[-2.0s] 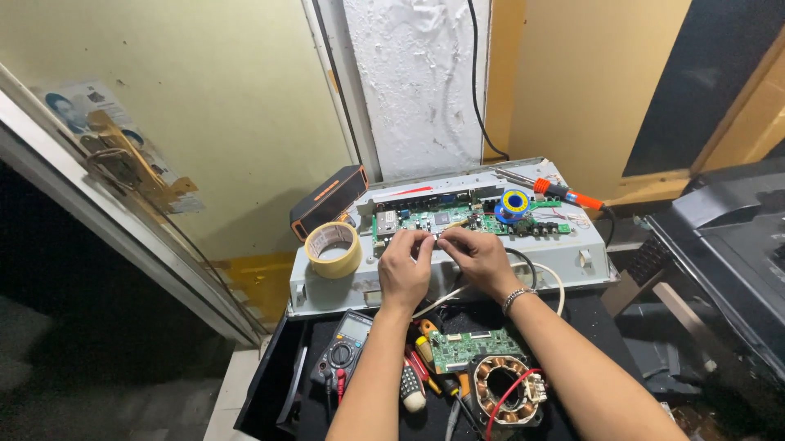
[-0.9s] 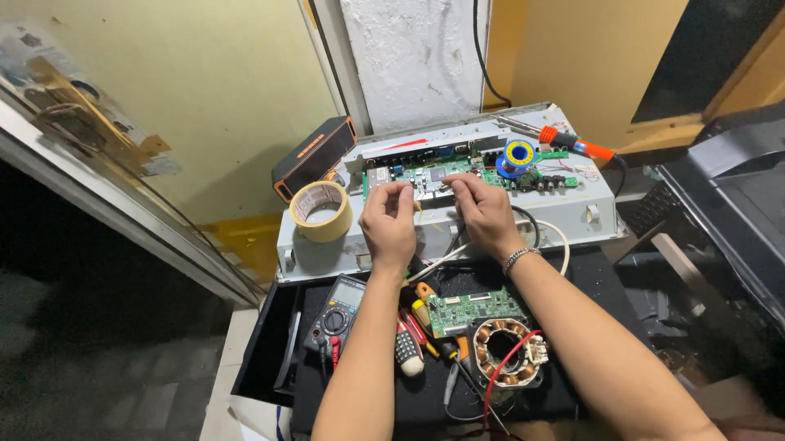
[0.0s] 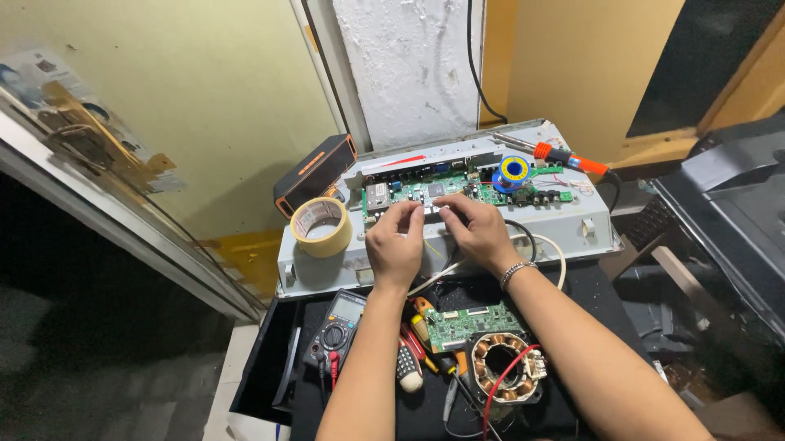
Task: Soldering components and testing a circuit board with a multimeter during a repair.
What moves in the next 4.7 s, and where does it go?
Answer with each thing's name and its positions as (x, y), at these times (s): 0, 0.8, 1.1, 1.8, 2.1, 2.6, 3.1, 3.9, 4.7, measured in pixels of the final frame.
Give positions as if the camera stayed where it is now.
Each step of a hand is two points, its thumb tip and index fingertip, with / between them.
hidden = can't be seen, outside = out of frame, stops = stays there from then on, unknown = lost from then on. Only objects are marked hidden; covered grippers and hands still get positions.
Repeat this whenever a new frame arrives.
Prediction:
thin yellow wire: (428, 245) (418, 224) (408, 220) (431, 209) (432, 211) (413, 210) (419, 241) stops
left hand: (419, 208)/(420, 207) (410, 216)/(421, 200) (413, 212)/(410, 190) (430, 213)/(433, 205) (432, 215)/(432, 209) (403, 202)/(408, 197) (398, 195)/(394, 183) (411, 293)/(428, 276) (376, 273)/(376, 253)
right hand: (440, 208)/(430, 201) (455, 196)/(447, 200) (450, 200)/(443, 204) (449, 200)/(441, 202) (454, 197)/(444, 197) (454, 197)/(446, 198) (465, 189)/(456, 196) (453, 265)/(450, 255) (474, 212)/(465, 198)

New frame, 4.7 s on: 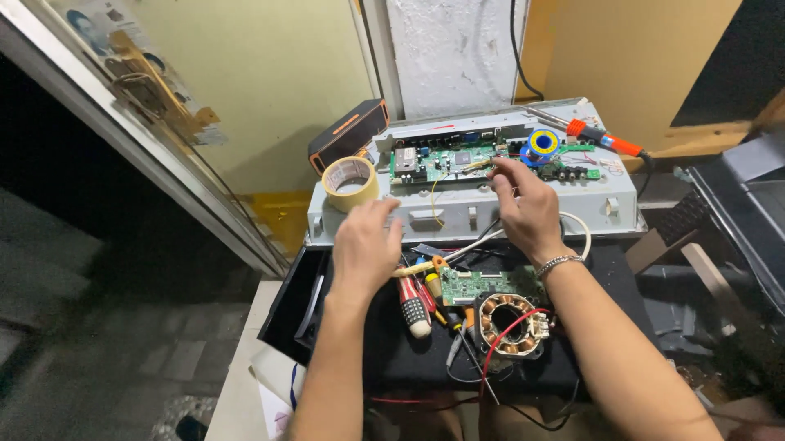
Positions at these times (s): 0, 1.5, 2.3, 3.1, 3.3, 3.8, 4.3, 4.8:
small green circuit board: (488, 285) (382, 180) (449, 204) (447, 198) (449, 201) (454, 200) stops
thin yellow wire: (433, 200) (433, 200) (433, 200) (446, 187) (449, 184) (456, 177) (467, 180) (465, 180)
left hand: (398, 225)/(399, 207) (331, 190)/(323, 181) (413, 192)/(402, 185) (438, 208)/(430, 197) (444, 213)/(433, 203) (444, 215)/(433, 204) (454, 225)/(441, 201) (457, 221)/(445, 199)
right hand: (497, 177)/(490, 163) (462, 213)/(457, 201) (493, 180)/(486, 162) (468, 212)/(462, 172) (474, 204)/(467, 168) (490, 183)/(477, 176) (490, 185)/(487, 180) (492, 196)/(472, 186)

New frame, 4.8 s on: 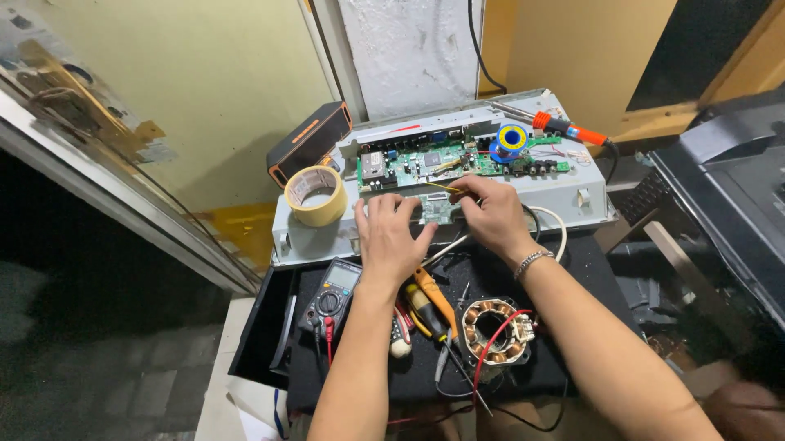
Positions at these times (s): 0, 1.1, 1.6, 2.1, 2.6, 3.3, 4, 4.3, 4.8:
roll of yellow masking tape: (315, 196) (315, 196) (315, 196) (315, 196) (315, 196) (378, 155) (428, 159) (432, 158) (378, 154)
small green circuit board: (432, 208) (443, 201) (450, 209) stops
left hand: (432, 226)/(418, 204) (419, 224)/(412, 206) (403, 198)/(398, 200) (323, 195)/(356, 191) (373, 163)/(345, 148) (342, 143)/(373, 130) (444, 217)/(445, 148) (444, 212)/(443, 197) (391, 176)/(364, 132)
right hand: (467, 198)/(445, 189) (495, 177)/(475, 168) (494, 171)/(479, 163) (480, 182)/(468, 176) (480, 182)/(467, 177) (475, 182)/(470, 164) (450, 188)/(456, 187) (465, 182)/(468, 181) (478, 214)/(450, 210)

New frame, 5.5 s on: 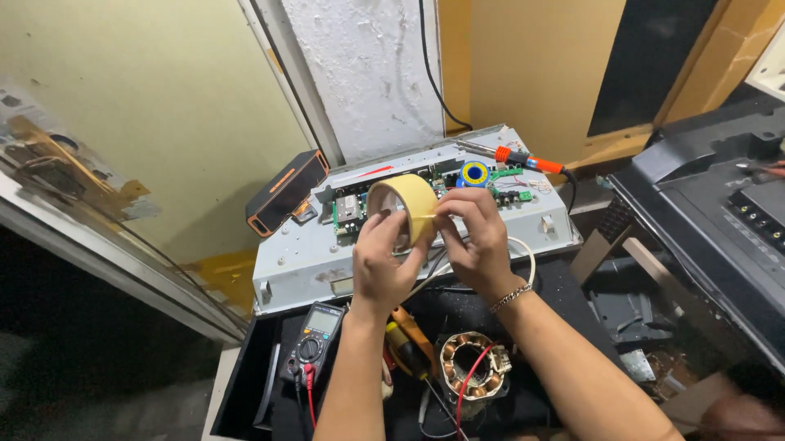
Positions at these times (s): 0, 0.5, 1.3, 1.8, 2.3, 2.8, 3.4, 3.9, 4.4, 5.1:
roll of yellow masking tape: (402, 209) (401, 207) (402, 208) (401, 215) (387, 210) (384, 205) (389, 206) (386, 211) (384, 226) (400, 240)
strip of yellow masking tape: hidden hidden hidden hidden (434, 215) (435, 208) (438, 225) (440, 219) (435, 226) (432, 238)
left hand: (432, 234)/(421, 218) (415, 234)/(408, 215) (414, 232)/(409, 211) (425, 239)/(413, 217) (424, 226)/(406, 228) (418, 223)/(409, 213) (418, 224)/(412, 209) (425, 228)/(409, 221) (396, 226)/(403, 231) (397, 226)/(408, 235)
right hand: (437, 211)/(437, 210) (438, 212)/(441, 214) (431, 219)/(431, 218) (444, 205)/(440, 205) (438, 211)/(438, 209) (434, 212)/(444, 190) (420, 222)/(419, 221) (431, 213)/(429, 214) (413, 227)/(420, 223) (413, 232)/(416, 233)

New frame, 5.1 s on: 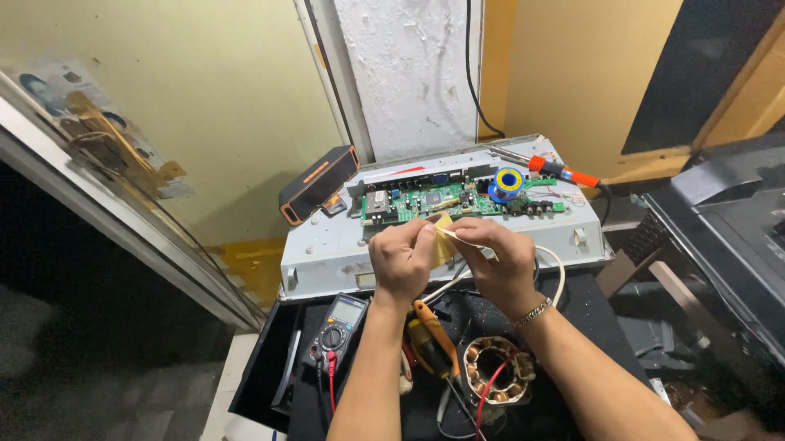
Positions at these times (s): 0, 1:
roll of yellow masking tape: (434, 241) (405, 187)
strip of yellow masking tape: (466, 241) (483, 201)
left hand: (430, 227)/(439, 237) (395, 196)/(405, 183)
right hand: (447, 234)/(451, 235) (480, 204)/(481, 195)

